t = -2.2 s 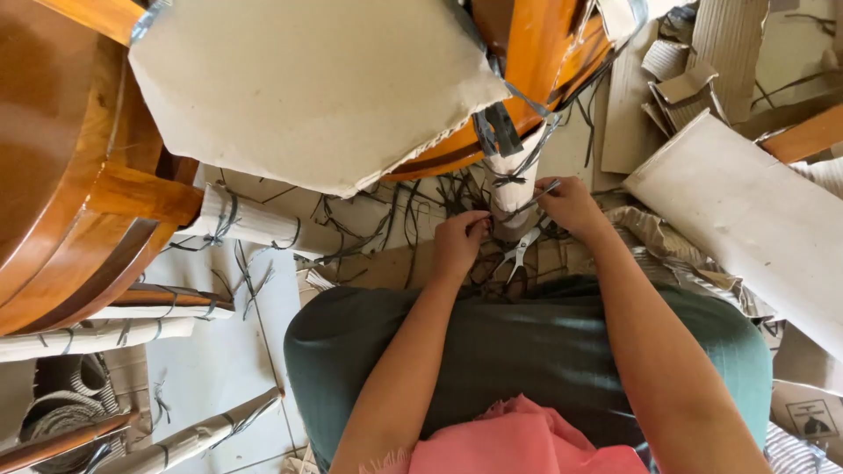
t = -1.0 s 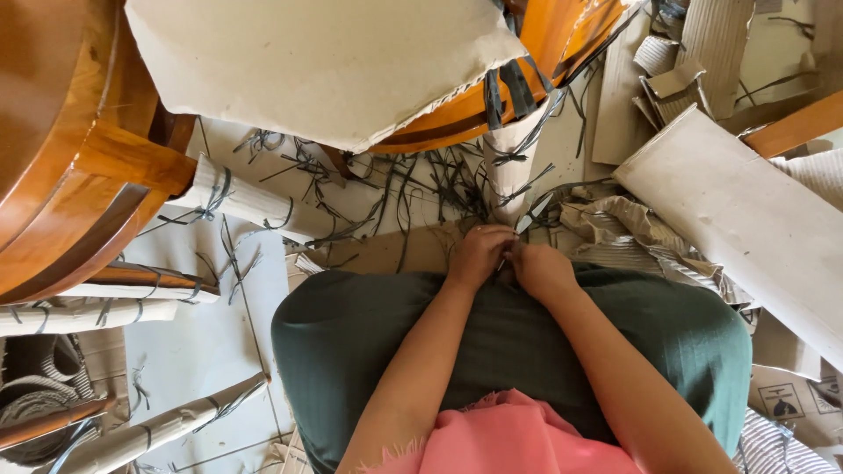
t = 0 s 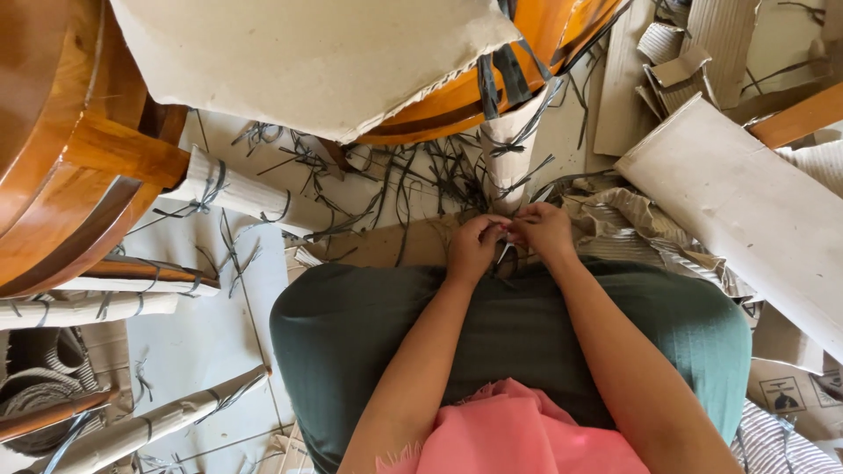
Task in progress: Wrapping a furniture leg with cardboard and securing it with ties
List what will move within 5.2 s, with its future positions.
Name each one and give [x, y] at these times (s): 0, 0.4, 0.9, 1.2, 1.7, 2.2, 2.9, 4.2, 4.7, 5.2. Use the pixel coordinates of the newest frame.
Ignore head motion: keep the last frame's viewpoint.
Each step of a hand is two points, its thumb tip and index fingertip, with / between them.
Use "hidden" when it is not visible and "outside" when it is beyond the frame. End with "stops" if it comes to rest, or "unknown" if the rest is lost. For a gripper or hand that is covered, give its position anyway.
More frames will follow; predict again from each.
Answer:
left hand: [498, 224]/[509, 221] [500, 231]/[511, 224] [505, 233]/[517, 229] [500, 233]/[509, 231] [473, 221]/[480, 217] [469, 214]/[471, 209] [474, 211]/[473, 200] [503, 223]/[497, 218] [502, 214]/[495, 214] [510, 210]/[486, 218]
right hand: [507, 225]/[514, 218] [516, 221]/[519, 213] [516, 225]/[523, 223] [514, 233]/[512, 233] [547, 215]/[548, 222] [556, 200]/[545, 205] [534, 222]/[528, 217] [502, 228]/[501, 225] [506, 231]/[504, 229] [513, 229]/[521, 219]

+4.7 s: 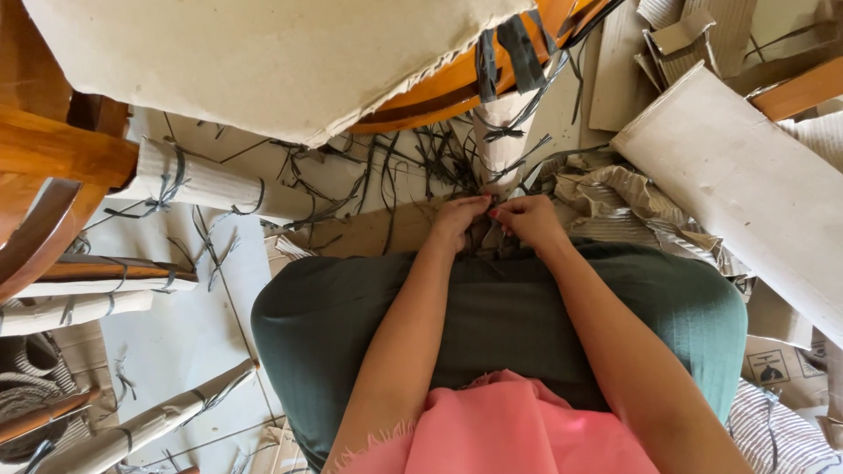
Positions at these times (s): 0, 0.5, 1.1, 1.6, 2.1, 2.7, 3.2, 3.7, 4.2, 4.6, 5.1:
left hand: [493, 195]/[486, 195] [502, 192]/[477, 200] [499, 199]/[493, 204] [500, 200]/[494, 203] [495, 203]/[492, 205] [493, 206]/[486, 206] [499, 205]/[494, 198] [481, 199]/[487, 198] [478, 201]/[484, 202] [481, 206]/[481, 203] [497, 239]/[495, 226]
right hand: [498, 214]/[496, 212] [505, 211]/[513, 200] [503, 210]/[507, 199] [506, 207]/[504, 202] [504, 207]/[506, 203] [508, 206]/[513, 199] [506, 210]/[513, 201] [523, 193]/[525, 198] [534, 189]/[535, 192] [525, 205]/[531, 224] [503, 228]/[511, 229]

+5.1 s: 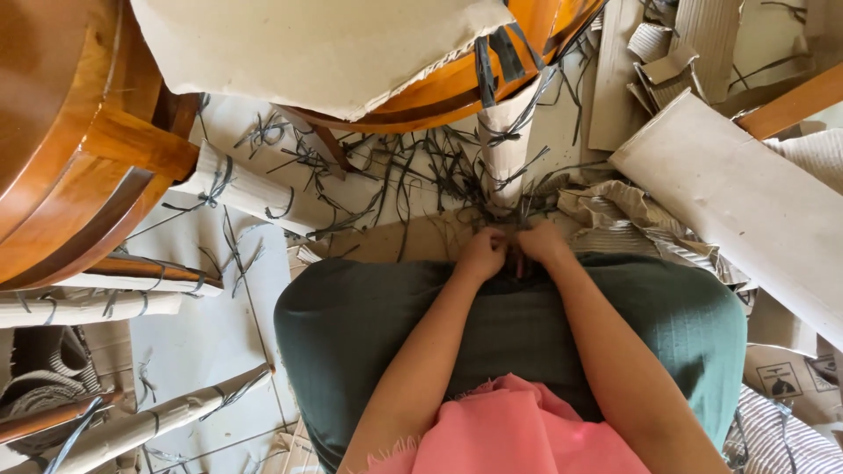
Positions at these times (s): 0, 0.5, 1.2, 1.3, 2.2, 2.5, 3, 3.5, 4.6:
scissors with black and pink handles: [516, 240] [553, 248] [605, 187] [677, 135] [547, 265] [556, 232] [522, 229] [512, 246] [512, 246]
bunch of black plastic tie strips: hidden hidden hidden hidden hidden hidden [475, 169] [475, 169] [443, 158]
left hand: [504, 247]/[502, 236] [513, 249]/[517, 239] [505, 257]/[507, 254] [501, 268]/[503, 271] [490, 308]/[493, 303] [467, 289]/[479, 271] [425, 282]/[442, 280] [434, 281]/[450, 286] [449, 292]/[449, 303]
right hand: [510, 236]/[518, 239] [552, 253]/[554, 253] [618, 191]/[617, 198] [662, 157]/[660, 169] [506, 268]/[519, 273] [523, 226]/[536, 237] [496, 273]/[521, 275] [416, 183]/[433, 149] [385, 178]/[406, 136]

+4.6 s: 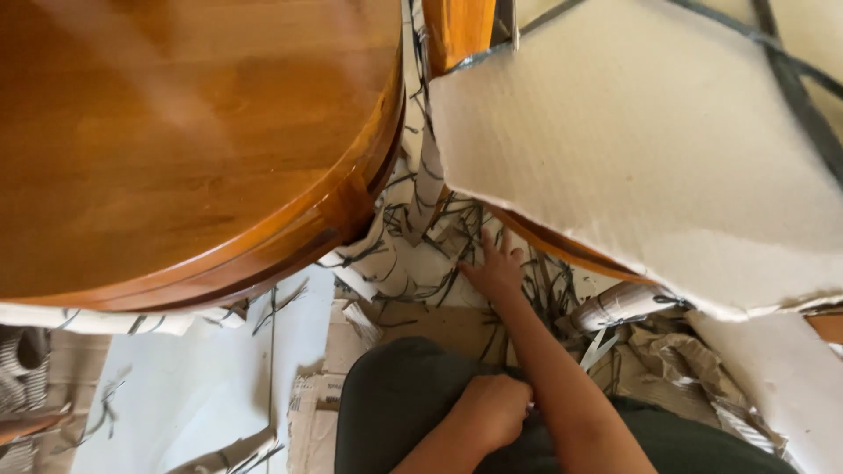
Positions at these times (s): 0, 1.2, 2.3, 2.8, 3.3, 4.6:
scissors with black and pink handles: [589, 359] [589, 359] [589, 359] [589, 359] [589, 359] [588, 425]
bunch of black plastic tie strips: [507, 257] [542, 318] [556, 359] [572, 358] [568, 343] [559, 377]
left hand: [521, 416]/[519, 429] [527, 368]/[538, 337] [588, 380]/[579, 410] [584, 371]/[594, 378] [562, 350]/[575, 338] [542, 406]/[576, 389]
right hand: [457, 264]/[485, 229] [558, 340]/[558, 333] [675, 376]/[648, 358] [656, 355]/[634, 345] [685, 359]/[667, 350] [588, 428]/[583, 413]

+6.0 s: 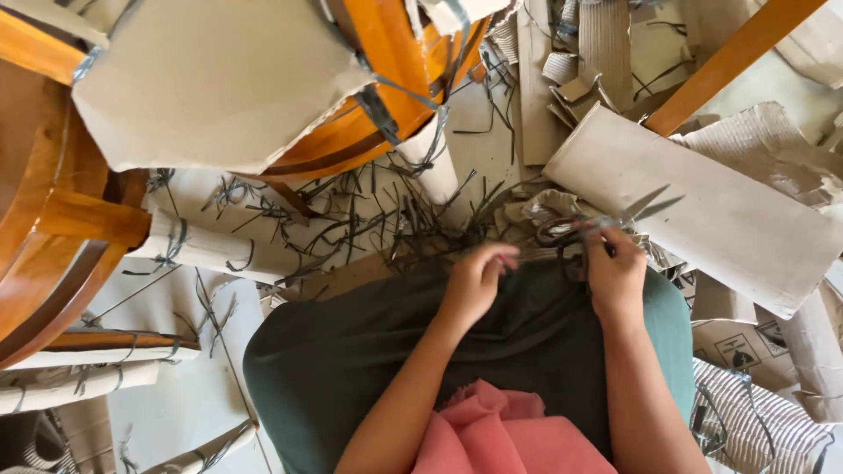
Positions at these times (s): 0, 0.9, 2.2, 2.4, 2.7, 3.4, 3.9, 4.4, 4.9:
scissors with black and pink handles: [609, 226] [604, 200] [618, 251] [580, 279] [564, 322] [692, 287] [711, 245] [770, 348] outside
long folded cardboard sheet: [692, 208] [692, 208] [692, 208] [692, 208] [692, 208] [692, 208] [682, 159] [764, 186] [769, 240]
bunch of black plastic tie strips: [510, 261] [510, 196] [488, 277] [487, 272] [527, 283] [601, 249] [634, 199] [640, 277] [657, 343]
left hand: [497, 260]/[517, 248] [518, 201]/[510, 189] [486, 279]/[495, 266] [482, 286]/[486, 273] [567, 353]/[519, 295] [623, 315]/[615, 307] [642, 288]/[635, 286] [662, 341]/[654, 340] [672, 416]/[648, 426]
right hand: [584, 230]/[576, 226] [569, 213]/[570, 209] [569, 266]/[582, 238] [534, 289]/[558, 254] [564, 311]/[572, 269] [700, 285]/[709, 265] [764, 266]/[771, 247] outside [831, 358]/[777, 342]

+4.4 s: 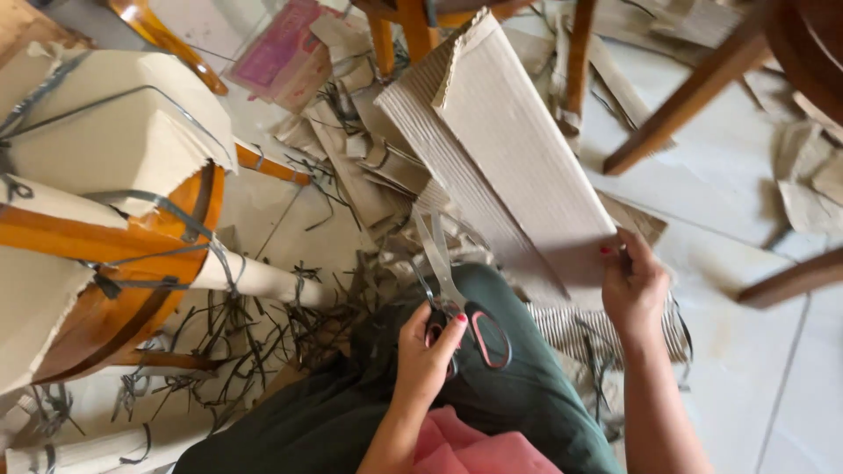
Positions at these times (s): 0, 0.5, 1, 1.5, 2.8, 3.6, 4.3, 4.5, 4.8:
scissors with black and pink handles: [450, 295] [447, 345] [429, 294] [472, 288] [338, 432] [463, 313] [428, 234] [453, 225] [441, 231]
long folded cardboard sheet: [503, 165] [547, 196] [461, 178] [516, 161] [441, 266] [516, 180] [462, 263] [434, 232] [486, 176]
torn corrugated cardboard piece: [513, 136] [513, 136] [513, 136] [617, 187] [596, 125] [595, 110] [501, 217] [494, 201] [591, 124]
bunch of black plastic tie strips: [424, 279] [416, 328] [399, 275] [439, 270] [261, 420] [427, 290] [426, 192] [452, 177] [457, 169]
left hand: [462, 316]/[462, 318] [454, 373]/[454, 390] [440, 313]/[443, 326] [485, 314]/[485, 327] outside/[366, 461] [466, 349]/[468, 354] [433, 249]/[433, 257] [457, 243]/[460, 252] [450, 248]/[451, 260]
right hand: [615, 258]/[609, 240] [614, 254]/[592, 260] [488, 223]/[493, 231] [573, 212]/[603, 236] [581, 273]/[548, 259] [589, 184]/[614, 207] [507, 282]/[516, 283] [494, 280]/[502, 282] [576, 248]/[588, 266]

